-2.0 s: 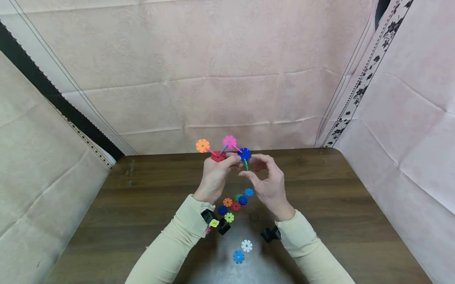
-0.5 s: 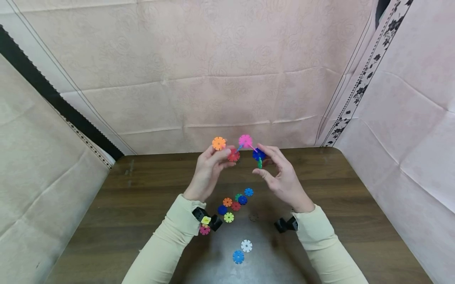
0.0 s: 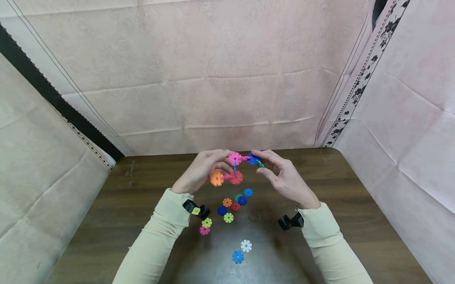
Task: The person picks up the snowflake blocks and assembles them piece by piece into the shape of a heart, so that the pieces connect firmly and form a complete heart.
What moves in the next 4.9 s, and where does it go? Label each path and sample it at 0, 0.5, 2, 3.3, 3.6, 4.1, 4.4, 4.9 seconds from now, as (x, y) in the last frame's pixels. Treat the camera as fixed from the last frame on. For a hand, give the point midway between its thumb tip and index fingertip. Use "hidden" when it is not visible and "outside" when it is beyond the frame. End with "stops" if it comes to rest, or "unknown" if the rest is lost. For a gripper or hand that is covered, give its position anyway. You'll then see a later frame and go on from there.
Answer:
multicolored snowflake block chain: (235, 159) (234, 178) (224, 174) (230, 177) (230, 177) (229, 177) (226, 180) (222, 184)
brown snowflake block: (254, 217) (254, 217) (253, 213) (250, 155) (249, 155) (248, 156) (244, 154) (238, 157)
left hand: (231, 154) (241, 167) (229, 155) (237, 158) (237, 158) (237, 156) (238, 155) (233, 158)
right hand: (253, 161) (246, 163) (251, 211) (250, 152) (249, 152) (248, 152) (247, 152) (248, 157)

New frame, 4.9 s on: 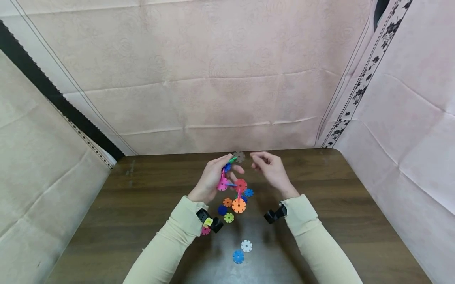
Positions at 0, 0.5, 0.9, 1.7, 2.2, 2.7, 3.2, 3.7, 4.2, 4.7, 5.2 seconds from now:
light blue snowflake block: (249, 192) (249, 195) (251, 190) (255, 166) (253, 153) (251, 153) (251, 155) (251, 155) (250, 155) (246, 155) (243, 155)
right hand: (249, 157) (245, 188) (247, 190) (253, 165) (254, 151) (252, 151) (250, 154) (248, 153) (247, 153) (246, 154) (242, 154)

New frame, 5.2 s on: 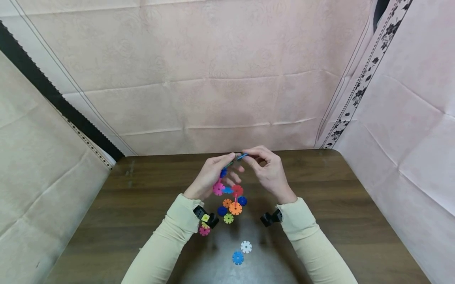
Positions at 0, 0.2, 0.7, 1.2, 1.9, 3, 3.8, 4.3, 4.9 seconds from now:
multicolored snowflake block chain: (220, 187) (220, 188) (218, 187) (218, 189) (220, 191) (222, 193) (235, 136) (240, 130) (237, 125)
brown snowflake block: (235, 161) (234, 163) (228, 159) (228, 159) (232, 163) hidden (254, 138) (254, 140) (245, 139)
light blue snowflake block: (242, 156) (242, 155) (235, 151) (234, 151) (237, 155) (243, 160) (262, 141) (260, 146) (248, 147)
dark blue snowflake block: (243, 201) (243, 201) (243, 201) (244, 195) (252, 150) (248, 154) (270, 144) (266, 152) (253, 156)
left hand: (237, 157) (236, 155) (229, 152) (230, 151) (233, 155) (244, 162) (222, 150) (215, 145) (236, 155)
right hand: (242, 155) (244, 152) (238, 191) (240, 196) (251, 148) (247, 151) (271, 140) (268, 150) (253, 157)

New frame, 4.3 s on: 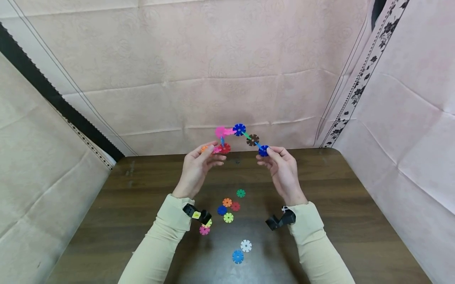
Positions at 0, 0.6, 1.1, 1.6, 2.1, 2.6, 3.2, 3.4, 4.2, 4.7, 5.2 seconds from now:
multicolored snowflake block chain: (239, 129) (235, 124) (225, 125) (229, 126) (221, 124) (220, 126) (220, 126) (220, 125) (224, 127) (221, 127) (235, 134)
brown snowflake block: (252, 140) (244, 138) (232, 141) (232, 143) (226, 140) (227, 141) (228, 141) (227, 140) (231, 142) (228, 141) (237, 145)
light blue snowflake block: (259, 145) (247, 146) (235, 150) (234, 151) (229, 149) (230, 149) (232, 149) (232, 148) (234, 150) (231, 150) (239, 154)
dark blue snowflake block: (264, 151) (250, 154) (237, 157) (235, 159) (231, 157) (233, 156) (235, 156) (234, 156) (236, 158) (236, 157) (240, 163)
green snowflake block: (240, 193) (240, 193) (240, 193) (240, 192) (236, 171) (236, 165) (237, 165) (237, 166) (238, 165) (237, 165) (243, 167)
left hand: (214, 144) (235, 154) (234, 156) (232, 157) (227, 155) (229, 155) (231, 155) (231, 154) (233, 157) (232, 157) (226, 151)
right hand: (267, 149) (252, 157) (242, 164) (238, 193) (236, 174) (234, 170) (234, 170) (234, 170) (235, 171) (237, 166) (239, 168)

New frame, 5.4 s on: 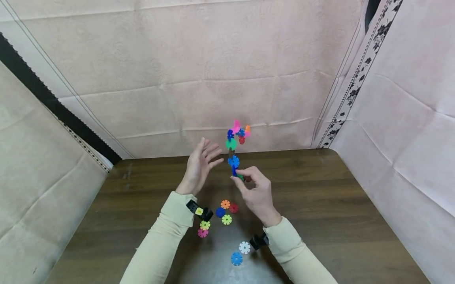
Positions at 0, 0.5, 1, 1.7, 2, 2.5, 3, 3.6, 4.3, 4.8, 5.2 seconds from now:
multicolored snowflake block chain: (231, 138) (213, 153) (203, 161) (200, 166) (199, 171) (200, 175) (202, 179) (202, 183) (206, 189) (207, 190) (206, 192)
brown snowflake block: (232, 152) (215, 166) (208, 172) (208, 179) (209, 184) (210, 189) (213, 191) (214, 195) (217, 202) (217, 206) (215, 209)
light blue snowflake block: (234, 162) (220, 173) (213, 179) (213, 185) (215, 189) (216, 195) (218, 196) (220, 200) (223, 208) (223, 212) (220, 216)
dark blue snowflake block: (235, 171) (225, 180) (218, 185) (219, 190) (220, 194) (222, 201) (225, 200) (226, 204) (230, 214) (230, 218) (227, 222)
green snowflake block: (240, 177) (232, 186) (224, 190) (226, 195) (227, 199) (229, 206) (233, 206) (234, 209) (238, 221) (237, 225) (233, 230)
red snowflake block: (233, 208) (233, 208) (233, 208) (233, 208) (233, 208) (233, 209) (235, 203) (240, 182) (234, 159) (238, 160) (240, 163)
left hand: (208, 140) (215, 141) (212, 143) (209, 147) (209, 152) (213, 155) (216, 152) (217, 154) (222, 159) (226, 158) (228, 164)
right hand: (232, 176) (223, 187) (220, 193) (228, 185) (233, 188) (232, 204) (234, 204) (237, 185) (236, 161) (237, 161) (238, 164)

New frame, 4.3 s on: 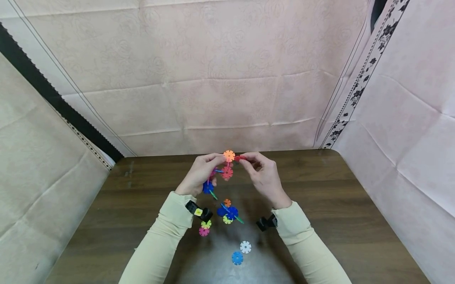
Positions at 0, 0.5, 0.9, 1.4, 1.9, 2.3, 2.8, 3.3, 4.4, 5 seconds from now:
brown snowflake block: (219, 201) (220, 205) (217, 208) (218, 210) (218, 206) (219, 206) (218, 203) (218, 203) (224, 210) (221, 211)
light blue snowflake block: (225, 207) (225, 212) (222, 215) (222, 218) (223, 211) (225, 210) (224, 208) (225, 207) (231, 214) (228, 215)
dark blue snowflake block: (232, 213) (232, 217) (229, 222) (228, 224) (229, 218) (231, 215) (231, 212) (232, 211) (238, 220) (234, 220)
green snowflake block: (240, 220) (239, 224) (235, 230) (234, 232) (235, 224) (239, 222) (239, 218) (240, 216) (245, 227) (241, 227)
red snowflake block: (238, 159) (241, 159) (243, 163) (244, 165) (239, 159) (235, 157) (231, 154) (227, 153) (240, 160) (237, 163)
white snowflake block: (245, 247) (245, 247) (245, 247) (245, 247) (245, 247) (246, 248) (243, 239) (246, 229) (249, 160) (246, 163)
left hand: (225, 158) (229, 158) (231, 164) (233, 166) (228, 161) (226, 158) (221, 154) (220, 152) (231, 159) (232, 160)
right hand: (239, 160) (240, 161) (240, 164) (240, 167) (237, 194) (241, 237) (242, 238) (245, 227) (248, 157) (245, 160)

